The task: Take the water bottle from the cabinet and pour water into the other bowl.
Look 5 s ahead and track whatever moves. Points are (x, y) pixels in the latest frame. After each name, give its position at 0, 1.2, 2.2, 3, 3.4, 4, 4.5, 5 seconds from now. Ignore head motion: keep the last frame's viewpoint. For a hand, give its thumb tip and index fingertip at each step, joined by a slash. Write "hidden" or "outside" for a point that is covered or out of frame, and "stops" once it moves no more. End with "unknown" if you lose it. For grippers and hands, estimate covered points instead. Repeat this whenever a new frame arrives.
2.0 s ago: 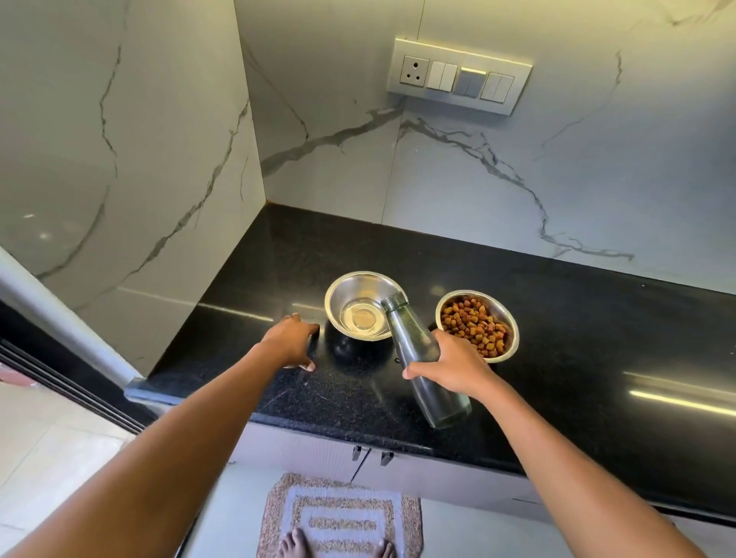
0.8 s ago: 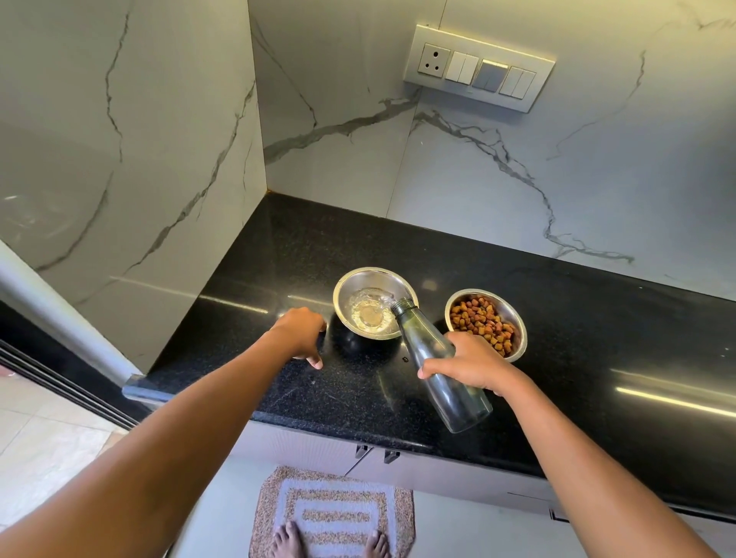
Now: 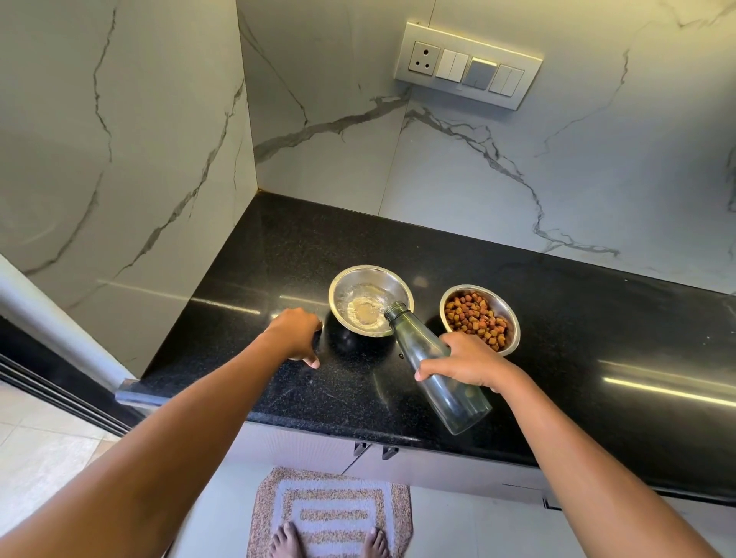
translucent grey-green water bottle: (438, 369) (437, 369) (436, 371) (432, 361) (432, 324) (724, 33) outside outside
left hand: (319, 366)/(313, 335) (319, 367)/(312, 334) (319, 365)/(312, 334) (320, 365)/(314, 332) (323, 316)/(324, 304) (690, 47)/outside outside outside
right hand: (415, 376)/(432, 367) (415, 371)/(429, 363) (412, 371)/(430, 368) (409, 366)/(421, 355) (413, 336)/(426, 313) (693, 47)/(734, 23) outside outside

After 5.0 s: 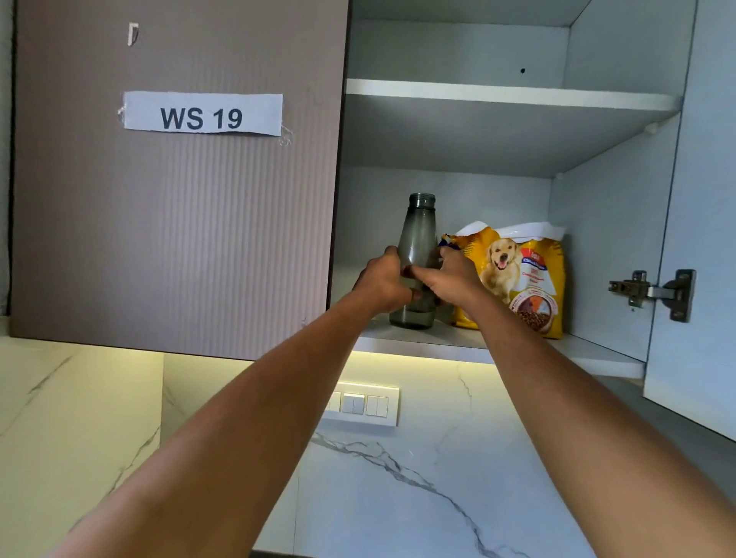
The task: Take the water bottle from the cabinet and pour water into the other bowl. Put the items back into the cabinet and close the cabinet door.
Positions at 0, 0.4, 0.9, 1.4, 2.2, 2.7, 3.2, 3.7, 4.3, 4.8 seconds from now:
brown cabinet door with instruction sheet: (701, 219) (701, 219) (701, 219) (701, 219) hidden hidden (647, 51) (521, 164) (492, 224) (482, 323)
left hand: (421, 295)/(406, 258) (408, 296)/(399, 266) (391, 354)/(384, 318) outside/(433, 556) unknown
right hand: (404, 267)/(422, 254) (394, 268)/(417, 256) (473, 329)/(485, 320) outside unknown

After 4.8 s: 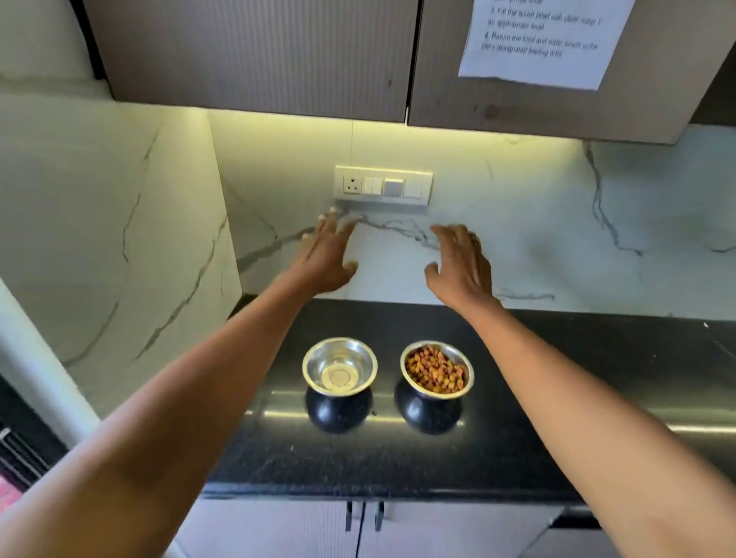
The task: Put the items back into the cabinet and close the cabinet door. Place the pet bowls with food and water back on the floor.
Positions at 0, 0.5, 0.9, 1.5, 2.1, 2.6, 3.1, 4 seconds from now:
steel water bowl: (339, 367) (339, 367) (336, 371) (329, 379) (279, 417) outside outside outside
steel bowl of kibble: (437, 369) (437, 369) (436, 371) (431, 367) (380, 378) (293, 444) outside outside
left hand: (355, 263)/(349, 216) (303, 386)/(303, 393) (317, 381)/(322, 383) (310, 387)/(317, 399) (252, 436)/(264, 452) outside outside unknown
right hand: (435, 264)/(437, 228) (476, 369)/(479, 370) (465, 373)/(462, 372) (461, 362)/(455, 369) (410, 365)/(412, 376) (331, 421)/(334, 436) (179, 539)/outside outside

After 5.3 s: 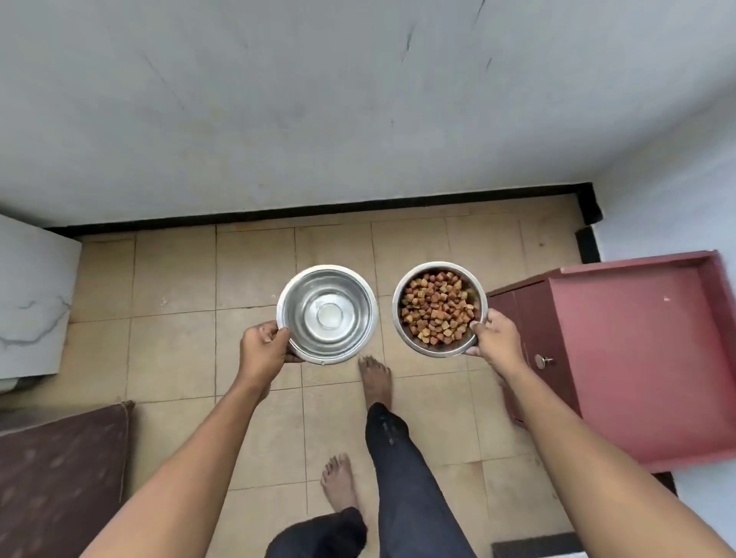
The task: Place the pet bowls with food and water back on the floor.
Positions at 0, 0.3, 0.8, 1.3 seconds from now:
steel water bowl: (328, 314) (339, 293) stops
steel bowl of kibble: (439, 308) (415, 294) (398, 289) (401, 289)
left hand: (288, 335)/(299, 339) (314, 308)/(321, 309) (325, 303)/(330, 302) (326, 305)/(332, 304)
right hand: (477, 330)/(468, 320) (439, 309)/(433, 301) (418, 300)/(414, 294) (420, 300)/(416, 294)

